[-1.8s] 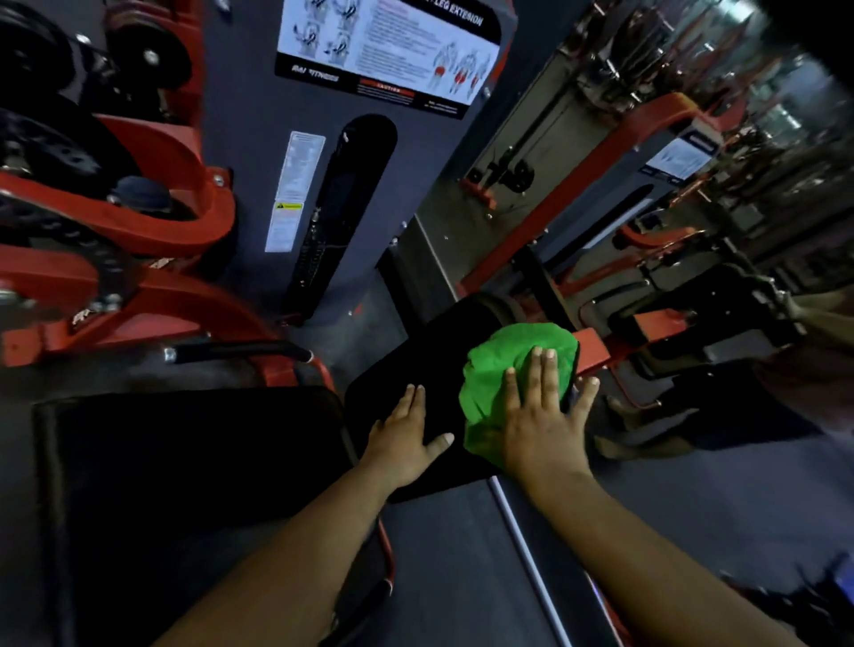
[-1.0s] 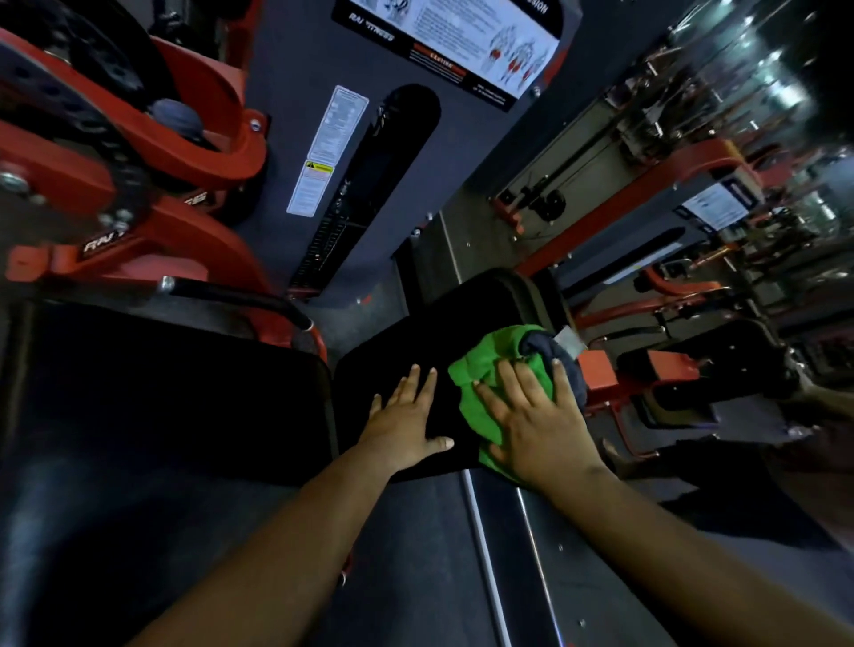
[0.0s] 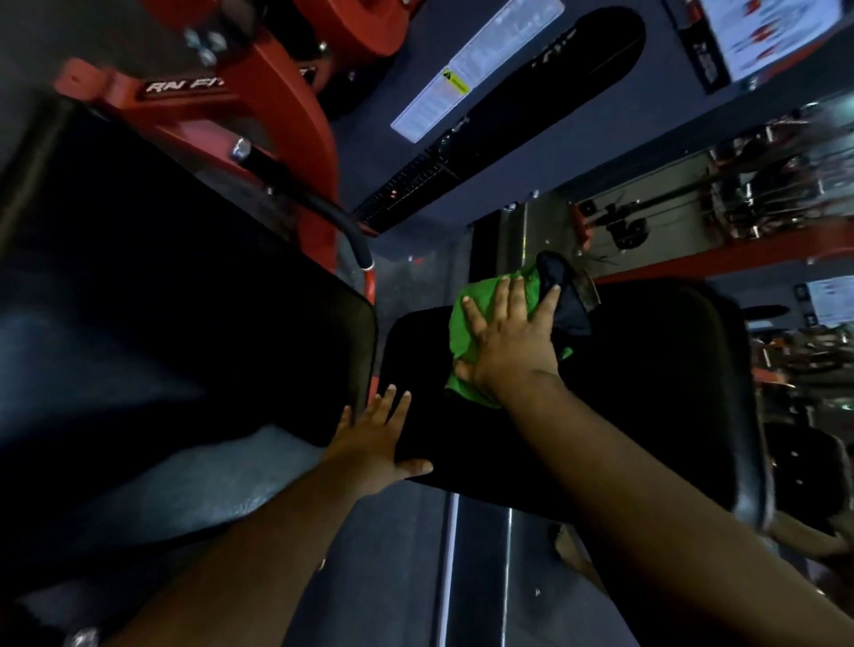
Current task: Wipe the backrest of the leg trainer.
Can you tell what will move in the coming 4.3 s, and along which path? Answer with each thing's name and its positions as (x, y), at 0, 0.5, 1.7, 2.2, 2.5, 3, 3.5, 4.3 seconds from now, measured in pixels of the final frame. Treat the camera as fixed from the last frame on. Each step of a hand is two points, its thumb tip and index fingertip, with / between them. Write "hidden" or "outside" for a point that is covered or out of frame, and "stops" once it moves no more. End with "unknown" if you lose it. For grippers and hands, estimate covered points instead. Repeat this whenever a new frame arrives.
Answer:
green and dark gray cloth: (515, 324) (430, 339) (731, 408) (742, 444) (718, 354) (579, 318) (450, 339) (596, 450)
left hand: (429, 461)/(406, 387) (385, 470)/(368, 407) (602, 490)/(596, 383) (613, 491)/(611, 379) (598, 493)/(584, 374) (496, 466)/(467, 375) (387, 464)/(365, 392) (511, 539)/(513, 416)
right hand: (453, 351)/(471, 286) (391, 364)/(396, 320) (669, 424)/(737, 336) (670, 469)/(733, 382) (648, 350)/(688, 279) (511, 343)/(515, 281) (406, 359)/(406, 315) (553, 505)/(558, 429)

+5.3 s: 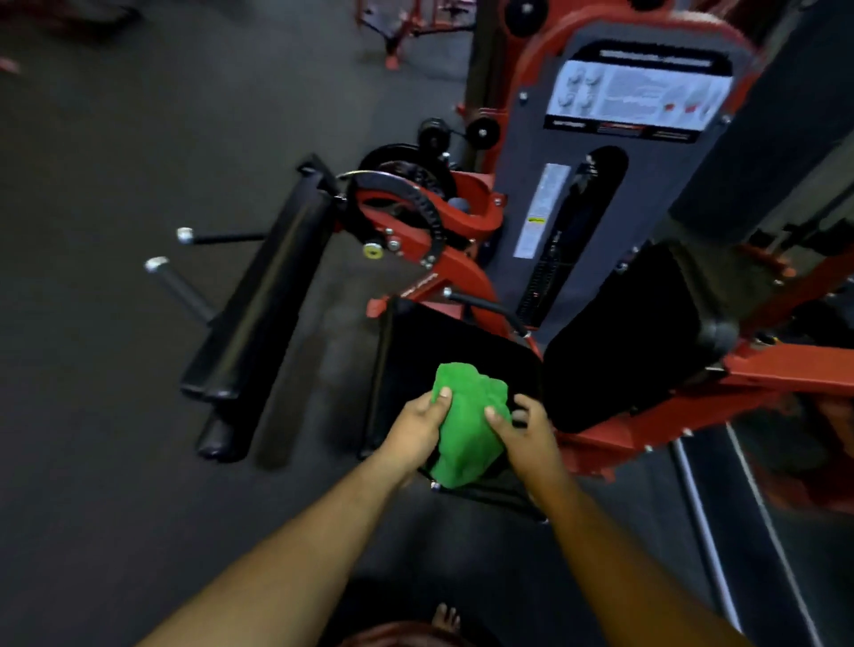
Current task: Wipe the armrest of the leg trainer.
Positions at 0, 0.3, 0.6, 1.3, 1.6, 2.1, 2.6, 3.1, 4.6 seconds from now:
green and dark gray cloth: (468, 422) (299, 481) (107, 546) (26, 424) (80, 398) (201, 390) (241, 379) (247, 367) (253, 345)
left hand: (447, 391)/(464, 399) (255, 457)/(260, 489) (39, 528)/(63, 540) outside (50, 395)/(46, 385) (195, 371)/(196, 376) (216, 383)/(227, 384) (224, 368)/(234, 365) (229, 360)/(239, 359)
right hand: (482, 414)/(508, 398) (312, 460)/(319, 457) (119, 526)/(166, 489) (75, 424)/(92, 372) (112, 390)/(123, 381) (228, 371)/(241, 370) (229, 383)/(254, 365) (230, 376)/(252, 356) (241, 361)/(248, 342)

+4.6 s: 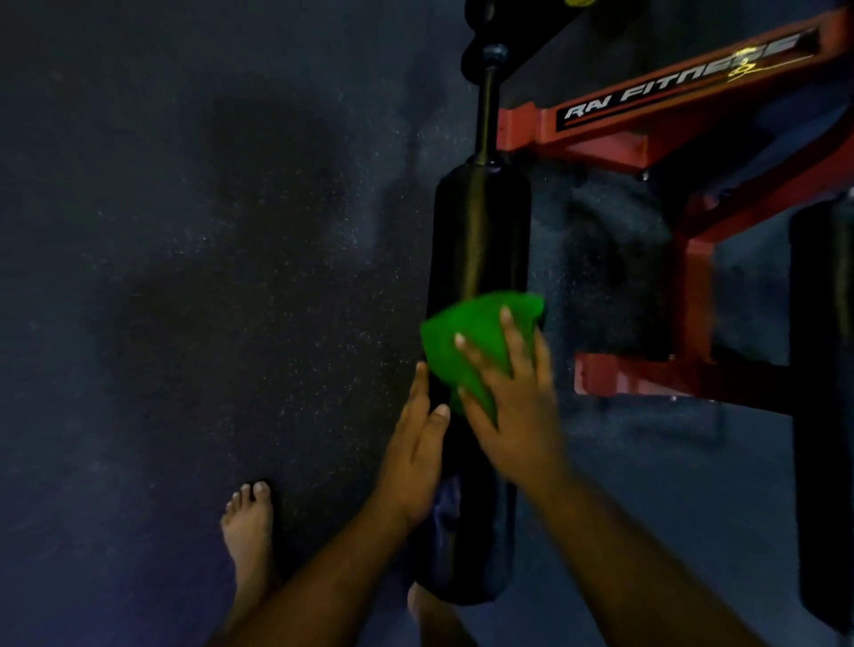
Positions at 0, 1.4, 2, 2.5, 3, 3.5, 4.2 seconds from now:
green and dark gray cloth: (483, 344) (461, 365) (460, 357) (472, 266) (503, 219) (509, 309) (479, 467)
left hand: (447, 403)/(425, 364) (410, 510)/(380, 472) (412, 502)/(391, 460) (449, 439)/(425, 394) (466, 420)/(439, 370) (452, 414)/(438, 363) (425, 456)/(416, 416)
right hand: (465, 391)/(465, 335) (408, 392)/(411, 352) (428, 387)/(422, 346) (447, 286)/(428, 243) (485, 223)/(501, 183) (501, 310)/(520, 270) (458, 503)/(459, 447)

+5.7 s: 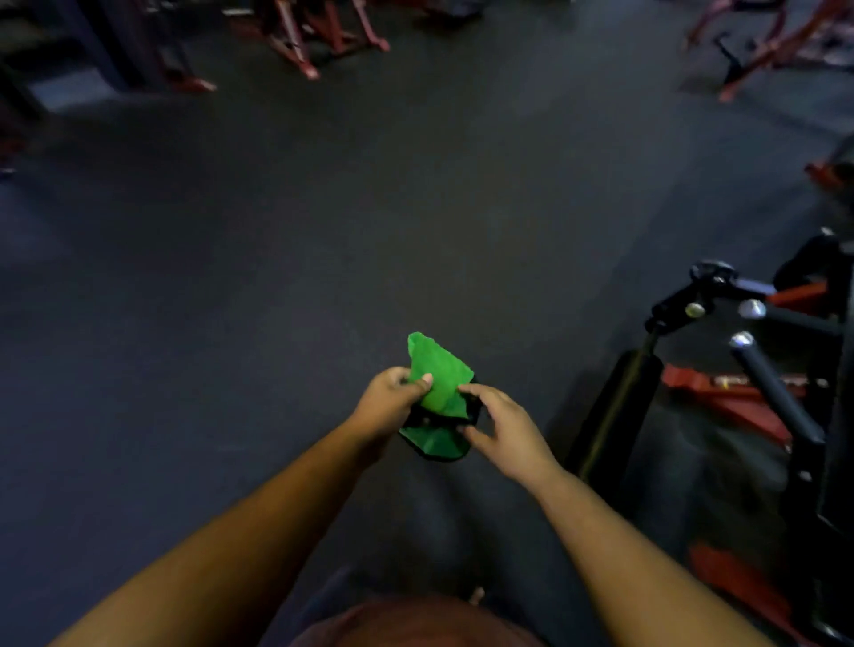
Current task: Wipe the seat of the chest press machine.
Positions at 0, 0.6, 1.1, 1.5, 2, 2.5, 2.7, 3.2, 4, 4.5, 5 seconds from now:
green and dark gray cloth: (439, 394) (17, 413) outside outside outside outside outside outside outside outside outside
left hand: (430, 383)/(429, 393) (23, 402)/outside outside outside outside outside outside outside outside outside outside
right hand: (462, 431)/(460, 393) (37, 350)/(17, 360) outside outside outside outside outside outside outside outside outside

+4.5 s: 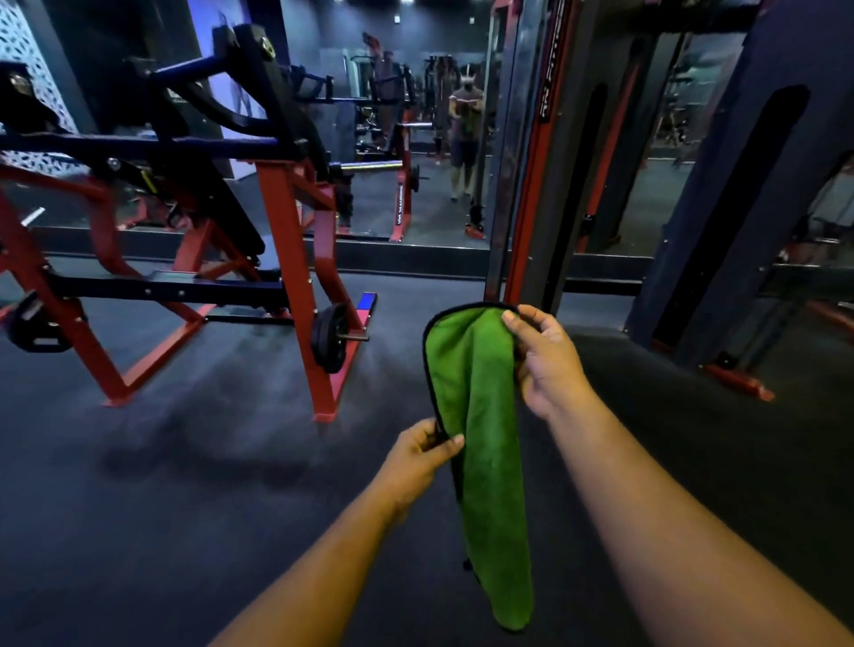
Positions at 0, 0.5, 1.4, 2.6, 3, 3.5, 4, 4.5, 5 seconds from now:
green and dark gray cloth: (486, 434) (458, 347) (444, 241) (444, 199) (456, 180) (432, 167) (376, 170) (335, 176) (298, 191)
left hand: (457, 446)/(463, 433) (444, 318)/(444, 319) (433, 233)/(426, 230) (436, 195)/(435, 198) (447, 176)/(446, 186) (425, 164)/(424, 168) (370, 171)/(366, 173) (326, 172)/(325, 175) (297, 191)/(292, 193)
right hand: (505, 315)/(514, 310) (480, 337)/(479, 335) (460, 232)/(459, 225) (447, 192)/(449, 193) (458, 173)/(459, 172) (435, 163)/(434, 163) (380, 167)/(377, 163) (334, 172)/(331, 174) (294, 189)/(287, 188)

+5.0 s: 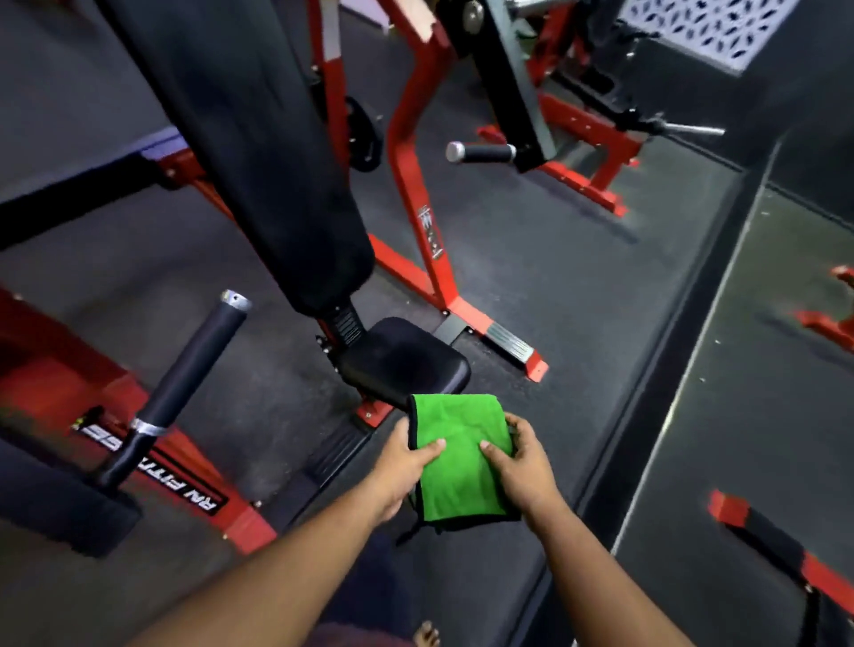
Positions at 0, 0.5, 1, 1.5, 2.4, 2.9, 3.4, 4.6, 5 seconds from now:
green and dark gray cloth: (462, 458) (447, 368) (440, 357) (436, 347) (415, 332) (409, 331) (400, 333) (415, 383) (427, 357)
left hand: (444, 445)/(434, 422) (432, 368)/(418, 371) (409, 376)/(389, 372) (410, 377)/(389, 369) (411, 378)/(390, 370) (412, 378)/(389, 370) (409, 377)/(383, 371) (385, 403)/(360, 405) (405, 382)/(379, 383)
right hand: (480, 448)/(495, 420) (463, 355)/(460, 342) (426, 374)/(418, 352) (425, 368)/(416, 345) (404, 347)/(393, 330) (400, 348)/(388, 332) (393, 349)/(377, 335) (413, 411)/(394, 403) (406, 360)/(394, 344)

